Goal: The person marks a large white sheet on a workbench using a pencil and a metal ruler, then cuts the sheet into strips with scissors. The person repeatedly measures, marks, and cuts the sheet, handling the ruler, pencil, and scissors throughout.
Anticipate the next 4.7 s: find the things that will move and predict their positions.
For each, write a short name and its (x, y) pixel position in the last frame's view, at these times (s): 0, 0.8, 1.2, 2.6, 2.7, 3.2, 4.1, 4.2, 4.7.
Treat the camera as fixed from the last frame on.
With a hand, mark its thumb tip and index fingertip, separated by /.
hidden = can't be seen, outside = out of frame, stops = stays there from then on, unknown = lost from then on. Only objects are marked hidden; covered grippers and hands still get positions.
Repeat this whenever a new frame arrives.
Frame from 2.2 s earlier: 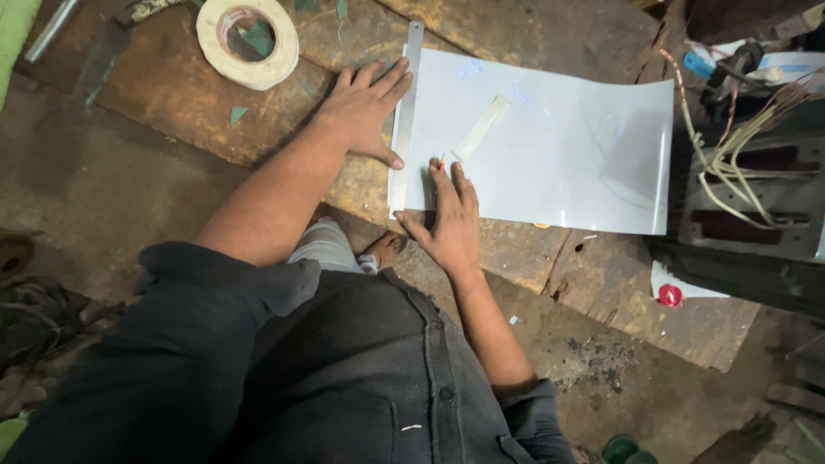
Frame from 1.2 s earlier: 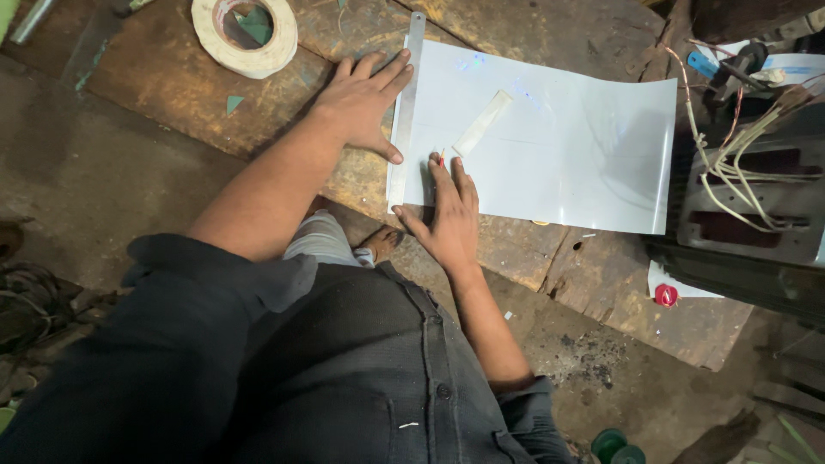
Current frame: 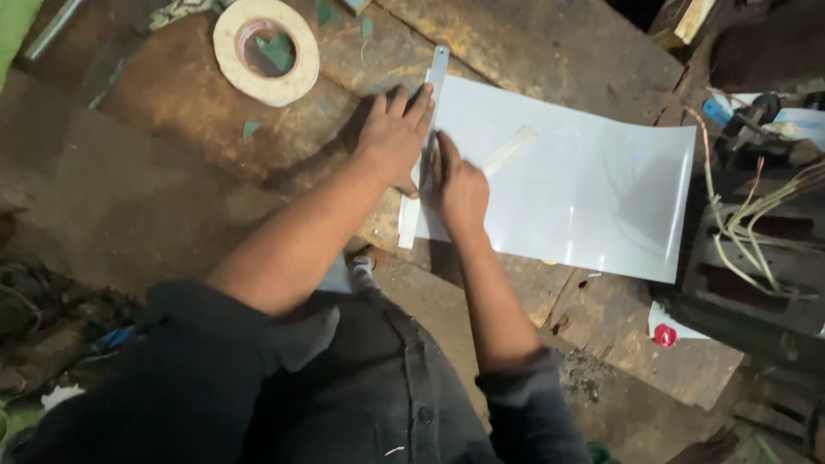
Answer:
red pencil: hidden hidden (445, 202) (460, 258) (457, 259) (453, 257) (437, 247) (436, 247) (460, 196)
small off-white strip: (508, 151) (508, 151) (458, 197) (418, 274) (418, 274) (416, 273) (413, 270) (412, 270) (433, 168)
left hand: (406, 196)/(428, 100) (408, 194)/(427, 99) (396, 181)/(418, 155) (412, 263)/(422, 233) (411, 263)/(420, 234) (411, 264)/(419, 233) (408, 263)/(416, 234) (407, 263)/(416, 235) (425, 175)/(437, 145)
right hand: (435, 152)/(441, 132) (476, 188)/(484, 167) (448, 233)/(447, 205) (451, 254)/(448, 242) (450, 257)/(447, 243) (447, 256)/(450, 244) (430, 247)/(436, 237) (430, 249)/(436, 239) (456, 192)/(460, 181)

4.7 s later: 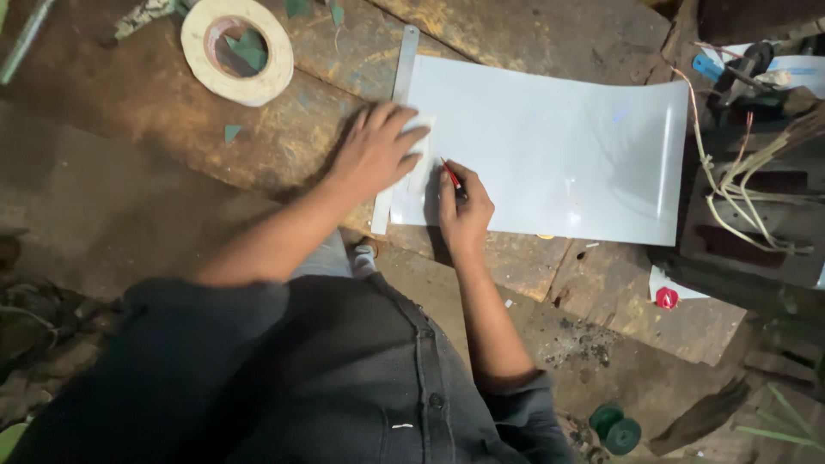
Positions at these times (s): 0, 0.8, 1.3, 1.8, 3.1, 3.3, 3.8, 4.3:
metal ruler: (396, 129) (389, 119) (387, 129) (387, 129) (353, 115) (358, 118) (408, 148) (421, 147)
red pencil: (452, 178) (462, 178) (448, 93) (444, 102) (468, 184) stops
small off-white strip: (423, 152) (426, 99) (427, 99) (424, 102) (513, 145) stops
left hand: (416, 160)/(425, 129) (422, 102)/(429, 67) (421, 107)/(425, 70) (415, 108)/(421, 73) (368, 111)/(347, 78) (376, 115)/(351, 101) (422, 155)/(399, 126) (422, 166)/(423, 89)
right hand: (448, 174)/(451, 163) (453, 170)/(457, 161) (441, 84)/(445, 67) (435, 96)/(437, 73) (429, 221)/(461, 181) (430, 225)/(463, 182) (433, 225)/(464, 181) (423, 237)/(463, 181)

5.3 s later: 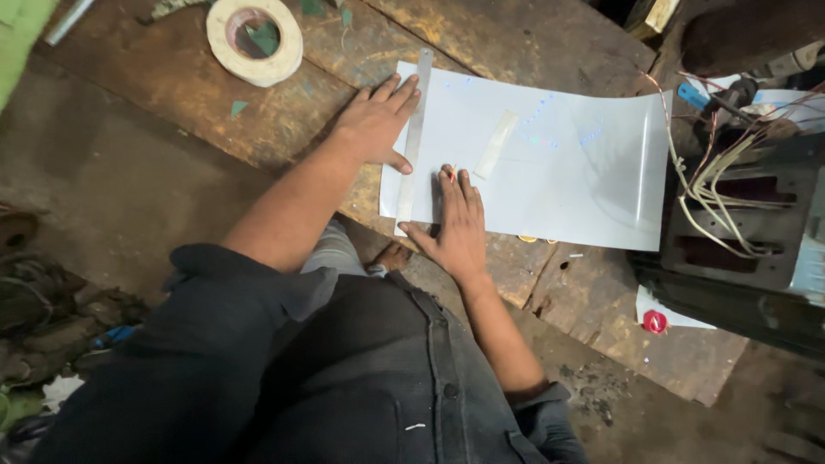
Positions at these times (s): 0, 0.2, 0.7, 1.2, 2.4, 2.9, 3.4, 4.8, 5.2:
red pencil: (452, 178) (451, 181) (451, 181) (450, 179) hidden hidden hidden (415, 245) (445, 249)
small off-white strip: (496, 144) (496, 144) (496, 144) (496, 144) (496, 144) (496, 144) (496, 144) (414, 229) (407, 242)
left hand: (404, 174)/(414, 91) (402, 180)/(414, 92) (400, 189)/(414, 92) (400, 189)/(414, 91) (400, 191)/(416, 90) (402, 191)/(416, 90) (402, 189)/(415, 91) (400, 234)/(413, 210) (401, 239)/(409, 214)
right hand: (403, 227)/(447, 174) (403, 230)/(447, 179) (403, 231)/(447, 179) (403, 230)/(446, 177) (422, 208)/(424, 196) (417, 217)/(418, 206) (431, 124)/(433, 106) (413, 268)/(410, 248) (436, 250)/(444, 225)

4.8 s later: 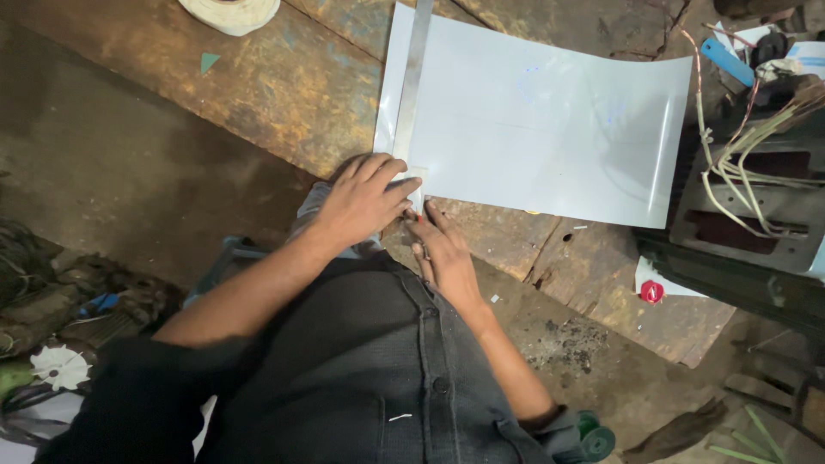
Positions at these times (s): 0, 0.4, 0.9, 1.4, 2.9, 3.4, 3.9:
red pencil: (418, 219) (451, 224) (445, 220) (431, 220) (467, 135) (451, 67) hidden
small off-white strip: (416, 201) (408, 215) (409, 214) (409, 215) (432, 67) stops
left hand: (402, 207)/(415, 182) (402, 213)/(411, 186) (403, 213)/(412, 186) (403, 213)/(410, 186) (427, 59)/(436, 27) (428, 62)/(437, 27) (419, 57)/(431, 19)
right hand: (415, 243)/(413, 222) (441, 225)/(449, 198) (441, 221)/(444, 202) (426, 209)/(429, 191) (462, 130)/(464, 118) (446, 59)/(451, 30) (448, 108)/(446, 67)

